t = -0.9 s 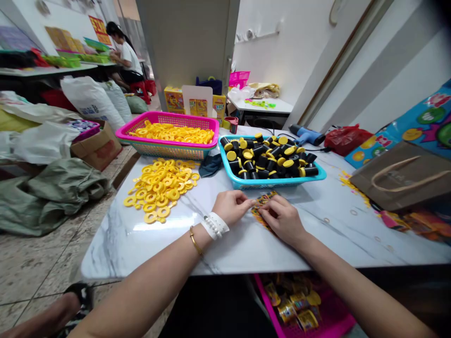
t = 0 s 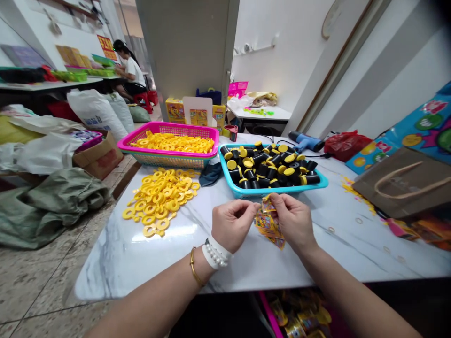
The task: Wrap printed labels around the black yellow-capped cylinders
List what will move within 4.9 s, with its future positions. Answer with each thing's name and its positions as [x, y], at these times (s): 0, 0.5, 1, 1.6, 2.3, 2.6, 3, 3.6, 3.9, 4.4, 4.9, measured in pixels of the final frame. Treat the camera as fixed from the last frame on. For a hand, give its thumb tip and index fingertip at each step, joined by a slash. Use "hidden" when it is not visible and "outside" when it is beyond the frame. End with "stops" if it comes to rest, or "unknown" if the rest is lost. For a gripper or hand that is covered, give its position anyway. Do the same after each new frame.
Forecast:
printed yellow label sleeve: [266, 202] [263, 202] [259, 202] [257, 205] [256, 206] [256, 209] [256, 208] [258, 218] [257, 217] [264, 221] [275, 224]
black yellow-capped cylinder: hidden hidden hidden [314, 187] [273, 207] [271, 212] [270, 212] [270, 224] [262, 219] [268, 223] [277, 226]
left hand: [259, 205]/[259, 213] [257, 204]/[256, 207] [261, 203]/[256, 209] [258, 205]/[254, 208] [253, 204]/[253, 205] [252, 204]/[253, 206] [255, 203]/[253, 205] [275, 227]/[266, 219] [274, 220]/[264, 219] [277, 227]/[275, 219] [276, 224]/[270, 224]
right hand: [271, 195]/[271, 210] [270, 198]/[265, 210] [261, 204]/[261, 219] [302, 191]/[301, 183] [274, 211]/[278, 203] [270, 218]/[279, 209] [268, 221]/[278, 208] [269, 233]/[275, 218] [265, 233]/[267, 213] [274, 238]/[275, 224] [277, 237]/[282, 222]

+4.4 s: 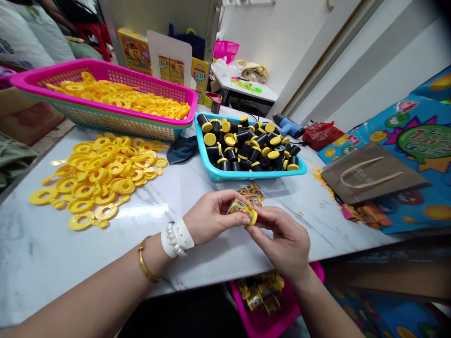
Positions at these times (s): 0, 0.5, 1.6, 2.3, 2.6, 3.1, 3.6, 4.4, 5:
printed yellow label sleeve: [240, 209] [252, 213] [256, 259] hidden hidden hidden hidden hidden hidden
black yellow-capped cylinder: [245, 212] [254, 215] [258, 261] hidden hidden hidden hidden hidden hidden
black yellow-capped cylinder: hidden hidden hidden [268, 153] [277, 158] [287, 201] [280, 214] [286, 213] [286, 213]
printed yellow label sleeve: hidden hidden hidden hidden hidden hidden hidden [236, 205] [239, 216]
left hand: [256, 219]/[253, 208] [254, 214]/[246, 212] [268, 236]/[253, 228] [236, 203]/[233, 206] [238, 207]/[238, 205] [233, 201]/[231, 198] [233, 201]/[229, 198] [232, 203]/[239, 204] [238, 208]/[230, 215]
right hand: [249, 228]/[253, 213] [253, 227]/[260, 211] [268, 269]/[269, 266] [276, 160]/[267, 154] [273, 163]/[273, 154] [286, 199]/[288, 194] [291, 217]/[288, 207] [240, 208]/[238, 207] [241, 207]/[242, 215]

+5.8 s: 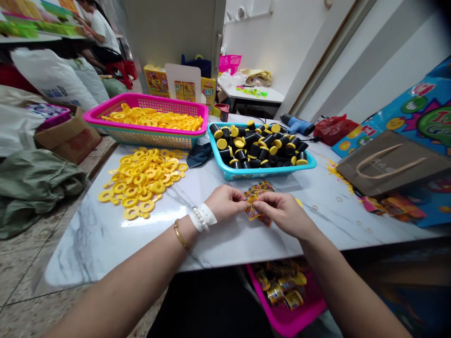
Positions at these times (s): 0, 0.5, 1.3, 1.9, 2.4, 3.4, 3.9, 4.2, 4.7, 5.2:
black yellow-capped cylinder: [297, 203] [297, 203] [297, 203] [297, 205] [271, 200] [282, 205] [264, 210] [259, 203] [261, 207] [259, 213]
printed yellow label sleeve: [252, 208] [256, 192] [255, 194] [256, 199] [253, 198] [266, 201] [256, 206] [253, 201] [257, 204] [259, 211]
left hand: [253, 205]/[244, 212] [252, 189]/[251, 195] [257, 190]/[251, 193] [259, 197]/[253, 202] [253, 195]/[249, 196] [262, 197]/[254, 199] [266, 210]/[259, 204] [263, 201]/[258, 200] [266, 203]/[258, 207] [264, 200]/[259, 212]
right hand: [251, 203]/[256, 214] [262, 189]/[258, 199] [262, 193]/[256, 199] [296, 203]/[290, 193] [272, 204]/[270, 192] [274, 209]/[278, 197] [264, 216]/[264, 196] [261, 212]/[263, 199] [263, 215]/[260, 199] [265, 218]/[267, 214]

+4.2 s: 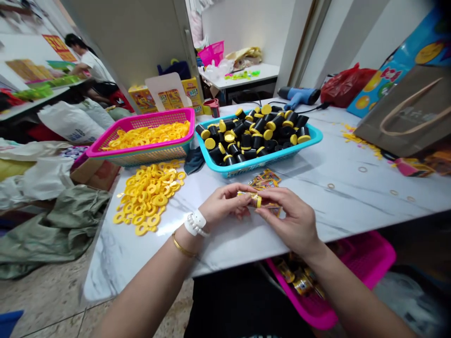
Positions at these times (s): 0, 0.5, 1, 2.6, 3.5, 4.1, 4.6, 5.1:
black yellow-capped cylinder: [252, 199] [256, 203] [251, 210] hidden hidden hidden hidden hidden
printed yellow label sleeve: [247, 197] [254, 199] [254, 207] hidden hidden hidden hidden hidden
black yellow-capped cylinder: hidden hidden hidden [303, 171] [288, 193] stops
printed yellow label sleeve: hidden hidden hidden hidden [264, 203] [275, 204] [263, 201] [264, 198]
left hand: [255, 197]/[256, 194] [260, 198]/[257, 202] [252, 197]/[256, 208] [244, 189]/[246, 190] [260, 201]/[255, 180] [250, 192]/[249, 206] [259, 201]/[259, 203] [257, 201]/[257, 204]
right hand: [259, 207]/[257, 193] [262, 209]/[258, 192] [264, 212]/[264, 209] [300, 174]/[293, 161] [267, 204]/[271, 216] [278, 193]/[279, 212] [270, 195]/[271, 211] [266, 201]/[265, 208]

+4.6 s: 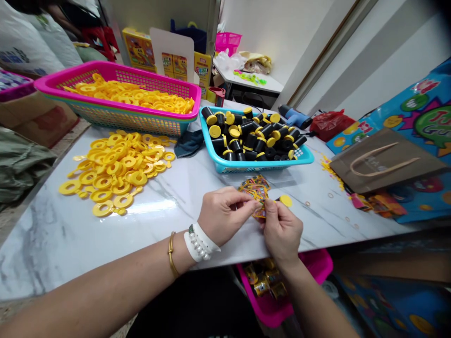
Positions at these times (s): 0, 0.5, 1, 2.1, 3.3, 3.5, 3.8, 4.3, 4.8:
black yellow-capped cylinder: [284, 202] [284, 202] [284, 202] [268, 202] [251, 203] [253, 204] [257, 213] [283, 259] hidden
printed yellow label sleeve: [260, 206] [259, 203] [256, 205] [250, 198] [247, 202] [249, 202] [256, 211] [281, 256] hidden
left hand: [259, 205]/[257, 206] [253, 204]/[251, 207] [258, 207]/[250, 204] [249, 194]/[244, 196] [262, 217]/[261, 204] [263, 200]/[253, 204] [265, 207]/[258, 209] [285, 267]/[283, 245] [238, 185]/[237, 192]
right hand: [267, 201]/[262, 217] [261, 206]/[256, 212] [254, 207]/[253, 214] [272, 210]/[273, 194] [254, 213]/[259, 204] [257, 207]/[254, 195] [263, 218]/[264, 208] [293, 271]/[296, 264] [275, 227]/[268, 217]

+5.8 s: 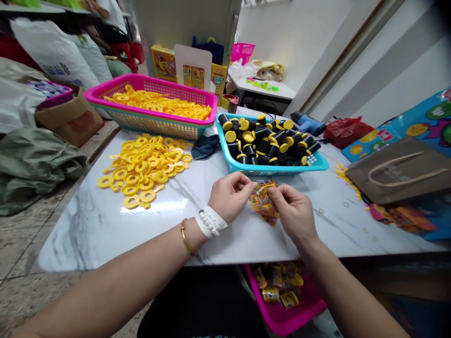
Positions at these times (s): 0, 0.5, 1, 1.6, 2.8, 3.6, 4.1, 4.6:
printed yellow label sleeve: [263, 191] [267, 189] [267, 186] [241, 167] [218, 151] [226, 157] [229, 158] [229, 154]
black yellow-capped cylinder: hidden hidden hidden hidden [238, 140] [243, 153] [245, 157] [242, 153]
left hand: [259, 185]/[253, 190] [266, 186]/[257, 195] [264, 185]/[259, 189] [243, 157]/[237, 167] [217, 147]/[210, 153] [222, 150]/[221, 155] [227, 149]/[226, 156] [241, 154]/[235, 154]
right hand: [269, 188]/[270, 200] [279, 187]/[274, 199] [274, 187]/[270, 195] [254, 154]/[250, 168] [244, 139]/[237, 136] [240, 162]/[244, 153] [241, 160]/[245, 152] [243, 165]/[243, 146]

